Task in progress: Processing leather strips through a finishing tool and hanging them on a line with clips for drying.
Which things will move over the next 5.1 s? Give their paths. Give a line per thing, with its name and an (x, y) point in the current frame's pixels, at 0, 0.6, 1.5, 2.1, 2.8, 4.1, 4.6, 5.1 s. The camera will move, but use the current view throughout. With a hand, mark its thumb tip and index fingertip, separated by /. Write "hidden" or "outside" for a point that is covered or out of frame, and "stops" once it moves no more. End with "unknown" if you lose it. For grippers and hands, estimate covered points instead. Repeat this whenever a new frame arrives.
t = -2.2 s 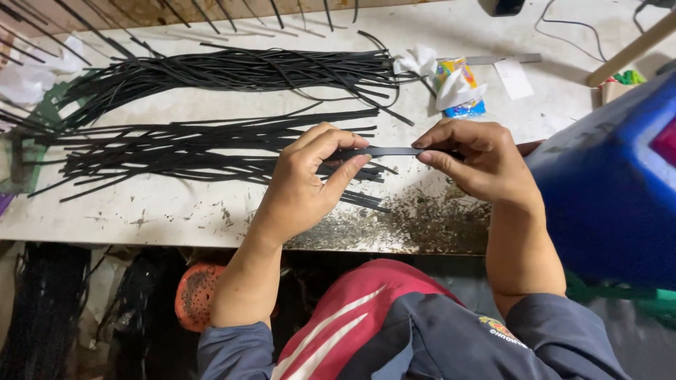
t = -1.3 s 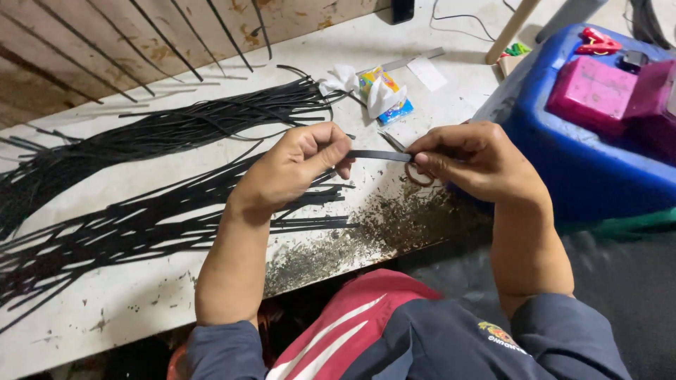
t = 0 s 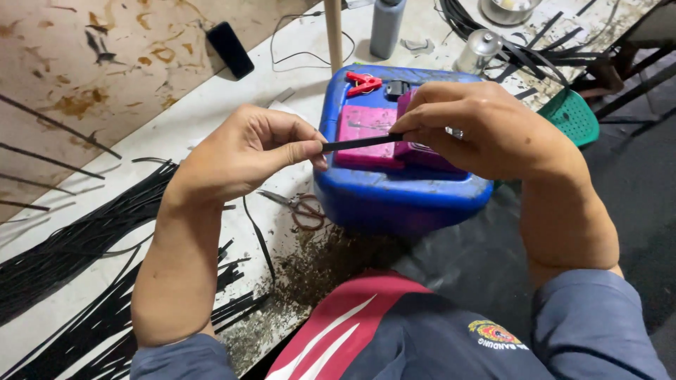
black leather strip: (343, 145) (409, 116) (409, 119) (437, 126) (458, 128) (450, 127) (365, 122) (425, 123)
left hand: (323, 148)/(326, 159) (392, 113)/(391, 117) (391, 117)/(393, 116) (421, 124)/(418, 124) (440, 127)/(436, 127) (435, 129)/(438, 125) (317, 121)/(322, 121) (408, 117)/(409, 99)
right hand: (412, 133)/(391, 132) (462, 117)/(456, 115) (454, 123)/(453, 120) (483, 132)/(481, 131) (486, 130)/(487, 126) (464, 126)/(468, 127) (473, 126)/(471, 126) (473, 129)/(475, 127)

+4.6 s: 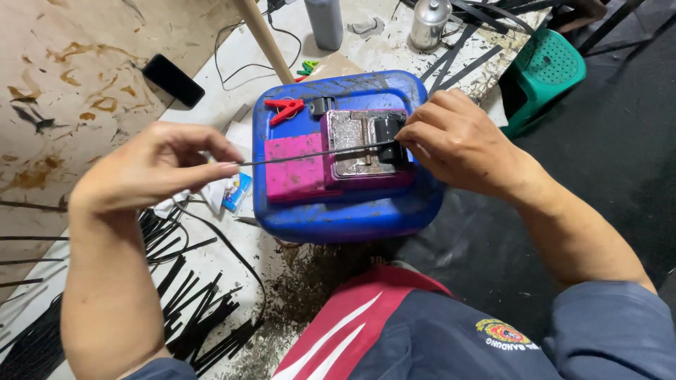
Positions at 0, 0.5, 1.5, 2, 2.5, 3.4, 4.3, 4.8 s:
black leather strip: (285, 159) (350, 145) (391, 142) (393, 142) (394, 142) (385, 141) (395, 141) (397, 141)
left hand: (234, 171)/(243, 167) (327, 146)/(324, 126) (370, 145)/(371, 147) (368, 147)/(371, 149) (369, 148)/(374, 146) stops
right hand: (404, 136)/(402, 136) (404, 139)/(407, 136) (415, 140)/(411, 138) (417, 141)/(416, 138) (421, 137)/(425, 143) (397, 135)/(401, 140) (415, 137)/(420, 136) (418, 141)/(424, 138)

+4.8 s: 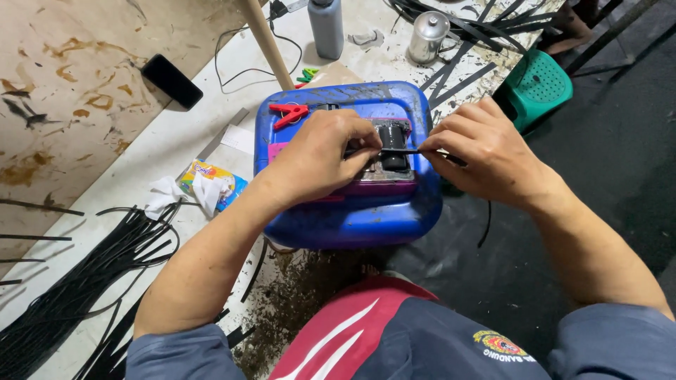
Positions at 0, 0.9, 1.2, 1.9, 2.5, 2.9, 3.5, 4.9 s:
right hand: (419, 151)/(425, 149) (406, 148)/(413, 148) (403, 149)/(411, 147) (399, 148)/(407, 148) (405, 147)/(414, 147) (402, 144)/(409, 145) (397, 144)/(406, 147) (415, 147)/(424, 144)

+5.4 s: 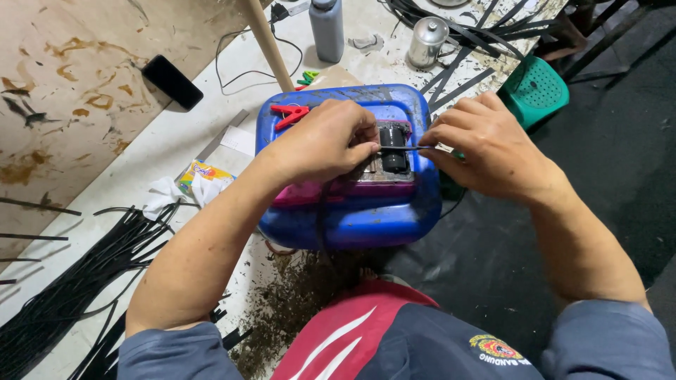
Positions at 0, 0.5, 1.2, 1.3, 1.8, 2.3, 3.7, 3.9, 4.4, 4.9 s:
right hand: (419, 149)/(430, 145) (424, 153)/(434, 146) (399, 149)/(406, 146) (406, 147)/(413, 147) (405, 147)/(416, 145) (402, 148)/(413, 144) (426, 150)/(435, 142) (406, 148)/(416, 142) (405, 148)/(422, 142) (409, 148)/(424, 142)

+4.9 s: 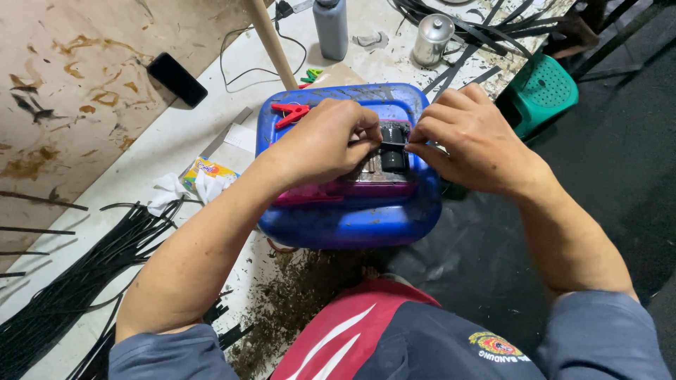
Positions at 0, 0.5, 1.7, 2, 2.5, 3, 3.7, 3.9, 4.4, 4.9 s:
black leather strip: (395, 145) (416, 147) (467, 152) (474, 163) (445, 260) outside outside outside outside outside
left hand: (370, 142)/(373, 148) (377, 144)/(390, 142) (414, 137)/(431, 136) (428, 147)/(419, 143) (414, 250)/(410, 268) outside outside outside outside outside
right hand: (407, 146)/(423, 140) (426, 147)/(442, 143) (480, 152)/(503, 153) (490, 165)/(515, 169) (461, 268)/(489, 281) outside outside outside outside outside

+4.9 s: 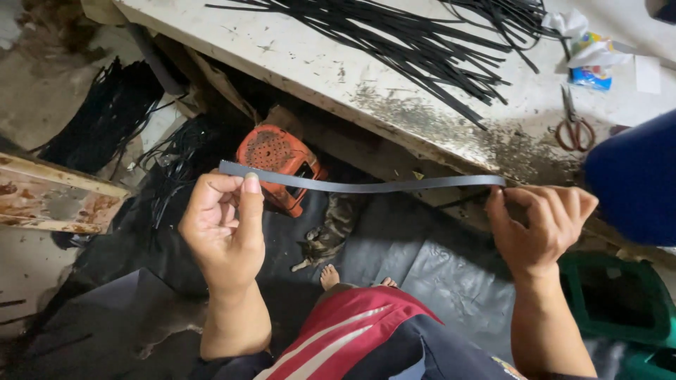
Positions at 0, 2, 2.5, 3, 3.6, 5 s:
black leather strip: (423, 185) outside outside hidden hidden hidden
left hand: (250, 182)/(249, 190) outside outside unknown

